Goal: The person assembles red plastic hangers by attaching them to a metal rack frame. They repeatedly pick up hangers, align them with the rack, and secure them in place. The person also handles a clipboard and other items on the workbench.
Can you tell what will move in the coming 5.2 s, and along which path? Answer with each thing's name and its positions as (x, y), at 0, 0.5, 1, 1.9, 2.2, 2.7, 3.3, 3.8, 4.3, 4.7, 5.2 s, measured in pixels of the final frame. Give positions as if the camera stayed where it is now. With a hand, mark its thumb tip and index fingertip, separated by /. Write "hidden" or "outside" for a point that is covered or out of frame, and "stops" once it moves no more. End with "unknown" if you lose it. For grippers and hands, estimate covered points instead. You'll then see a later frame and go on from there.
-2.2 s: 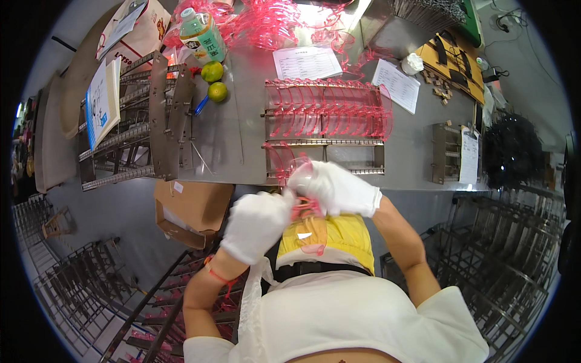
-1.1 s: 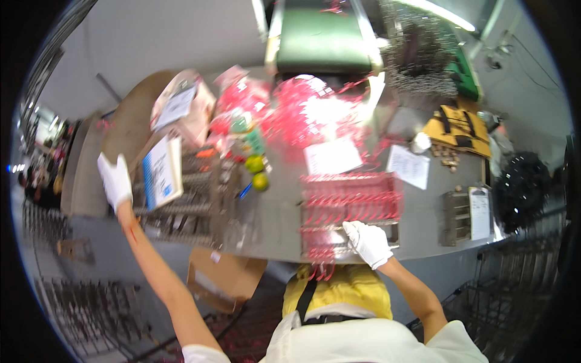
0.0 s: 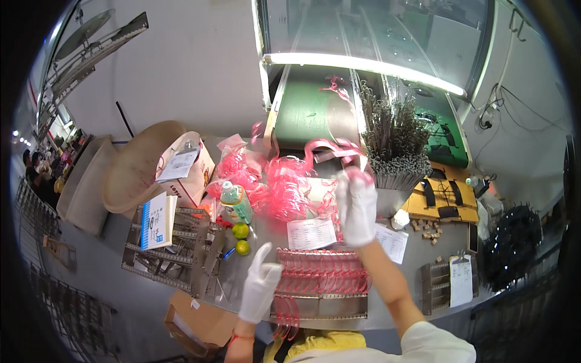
pink plastic lens runner: (338, 152) (317, 254) (372, 279) (402, 209) (361, 140) (347, 69) (268, 310) (274, 320) (290, 340) (133, 334) hidden
pink visor lens: hidden hidden hidden hidden hidden hidden (338, 322) (300, 320) hidden hidden hidden
pink visor lens: hidden hidden hidden hidden hidden hidden hidden hidden (333, 331) (312, 315) hidden
left hand: (272, 273)/(261, 253) (320, 270)/(306, 242) (365, 296)/(371, 266) (423, 237)/(418, 222) (376, 144)/(402, 145) (291, 28)/(335, 42) (274, 302)/(288, 304) (271, 320)/(270, 314) (305, 342)/(306, 351) (139, 326)/(120, 319) (171, 177)/(160, 166)
right hand: (342, 169)/(332, 171) (344, 275)/(338, 272) (393, 292)/(374, 258) (423, 240)/(412, 240) (451, 199)/(431, 189) (438, 157)/(471, 125) (340, 303)/(333, 305) (304, 307)/(309, 310) (317, 321)/(316, 323) (314, 312)/(320, 312) (330, 309)/(329, 305)

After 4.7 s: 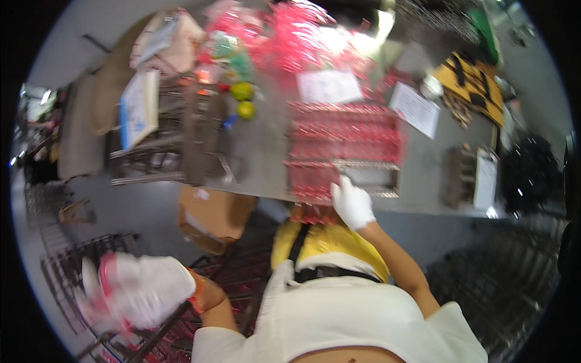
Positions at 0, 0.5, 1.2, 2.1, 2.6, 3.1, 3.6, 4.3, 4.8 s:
pink plastic lens runner: hidden hidden (340, 36) (467, 128) (307, 245) hidden hidden (332, 170) (293, 196)
pink visor lens: hidden hidden hidden hidden hidden hidden hidden (409, 182) (344, 197)
left hand: (108, 270)/(90, 269) (138, 45)/(123, 42) (347, 48)/(338, 48) (552, 263)/(482, 152) (268, 276)/(195, 207) unknown
right hand: (336, 185)/(342, 185) (358, 181)/(354, 175) (395, 164)/(384, 162) (491, 131)/(480, 111) (507, 223)/(528, 193) unknown

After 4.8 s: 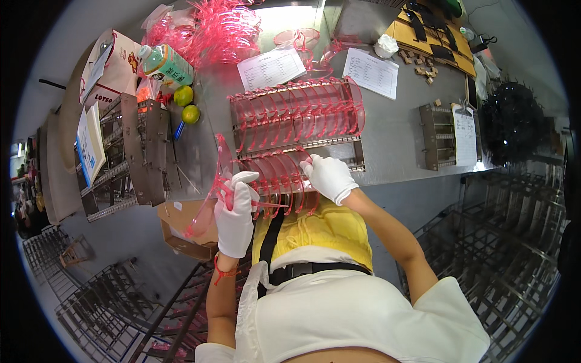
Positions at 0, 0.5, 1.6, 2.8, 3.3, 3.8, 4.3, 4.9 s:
pink plastic lens runner: (241, 198) (319, 205) hidden hidden hidden hidden hidden hidden
pink visor lens: hidden (334, 199) (322, 173) hidden hidden hidden hidden hidden
left hand: (242, 181)/(254, 174) (315, 220)/(318, 212) (159, 40)/(152, 24) (232, 47)/(234, 24) (152, 157)/(227, 57) unknown
right hand: (303, 164)/(311, 165) (322, 185)/(324, 192) (335, 143)/(338, 138) (256, 9)/outside (328, 212)/(373, 123) unknown

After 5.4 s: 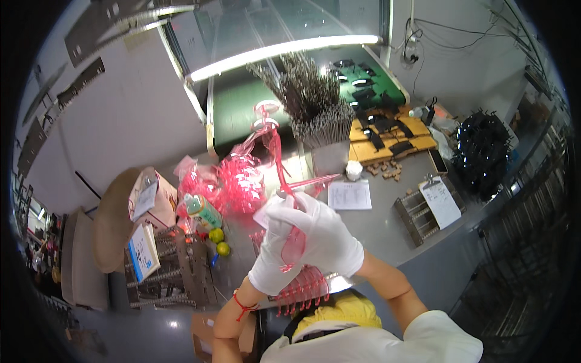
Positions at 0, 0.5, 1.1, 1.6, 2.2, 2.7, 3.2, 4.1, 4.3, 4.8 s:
pink plastic lens runner: (283, 186) (293, 265) (269, 279) (316, 296) (257, 286) (248, 277) (249, 316) hidden hidden hidden
pink plastic lens runner: hidden hidden hidden hidden (279, 135) (279, 135) (274, 142) (263, 209) (276, 223) (195, 232)
pink visor lens: hidden (342, 265) (330, 284) hidden hidden hidden hidden hidden hidden hidden
left hand: (299, 243)/(295, 211) (285, 253)/(306, 262) (280, 276)/(283, 272) (326, 301)/(335, 303) (260, 277)/(262, 270) (251, 269)/(248, 280) (247, 302)/(245, 299) (255, 214)/(259, 201) (270, 227)/(270, 211) (206, 217)/(206, 212)
right hand: (287, 241)/(275, 207) (331, 252)/(327, 253) (325, 271)/(336, 274) (337, 268)/(340, 273) (337, 267)/(344, 268) (312, 201)/(314, 201) (278, 143)/(282, 148) (310, 193)/(300, 191) (322, 198)/(313, 197) (316, 185)/(297, 180)

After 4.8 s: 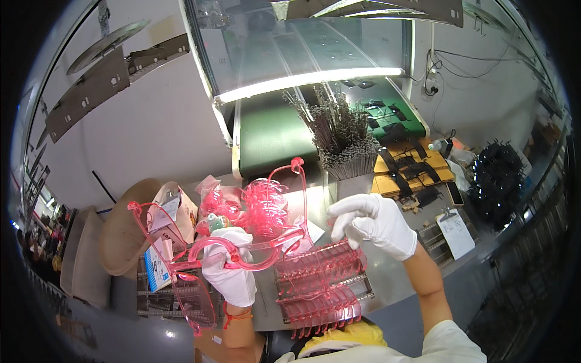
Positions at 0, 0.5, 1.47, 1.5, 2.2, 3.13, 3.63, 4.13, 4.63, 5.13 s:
pink plastic lens runner: (231, 259) (179, 184) (305, 273) (304, 273) (305, 297) (246, 293) (170, 293) hidden hidden hidden
pink visor lens: hidden hidden (381, 283) (377, 289) (358, 304) hidden hidden hidden hidden hidden
pink visor lens: hidden hidden hidden hidden (338, 301) (368, 300) (371, 296) hidden hidden hidden
pink visor lens: (339, 217) (339, 217) (339, 217) (339, 217) (339, 217) (339, 217) (339, 217) (339, 217) (342, 214) (387, 276)
left hand: (238, 243)/(238, 238) (192, 168)/(187, 156) (302, 290)/(306, 285) (300, 295)/(304, 289) (299, 312)/(301, 302) (239, 298)/(237, 291) (144, 279)/(132, 274) (167, 193)/(163, 184) (311, 160)/(308, 160) (280, 157)/(279, 155)
right hand: (354, 221)/(330, 213) (344, 213)/(326, 204) (373, 269)/(371, 273) (372, 277)/(371, 283) (354, 290)/(363, 294) (363, 288)/(367, 289) (367, 288)/(375, 289) (368, 225)/(369, 225) (350, 206)/(351, 209) (377, 271)/(376, 266)

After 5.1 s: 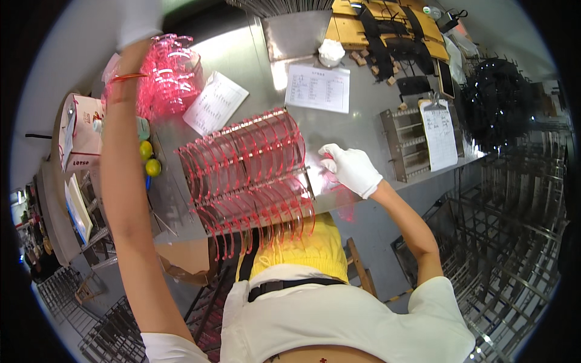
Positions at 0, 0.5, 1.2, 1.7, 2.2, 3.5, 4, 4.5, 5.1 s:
pink visor lens: (336, 186) (315, 207) (303, 203) hidden hidden hidden hidden hidden hidden
thin metal rod: hidden (94, 214) (158, 241) (159, 234) (157, 228) (228, 221) (213, 223) (244, 214) (263, 204)
left hand: (164, 1)/outside (51, 260)/(54, 254) (145, 240)/(149, 235) (148, 231)/(157, 228) (160, 225)/(168, 224) (209, 215)/(217, 217) (187, 220)/(198, 224) (204, 218)/(213, 220) (210, 213)/(217, 221)
right hand: (325, 163)/(326, 154) (312, 170)/(317, 163) (308, 165)/(320, 157) (226, 221)/(212, 216) (233, 228)/(220, 224) (245, 216)/(224, 208) (259, 214)/(236, 207) (267, 215)/(245, 211) (292, 204)/(270, 200)

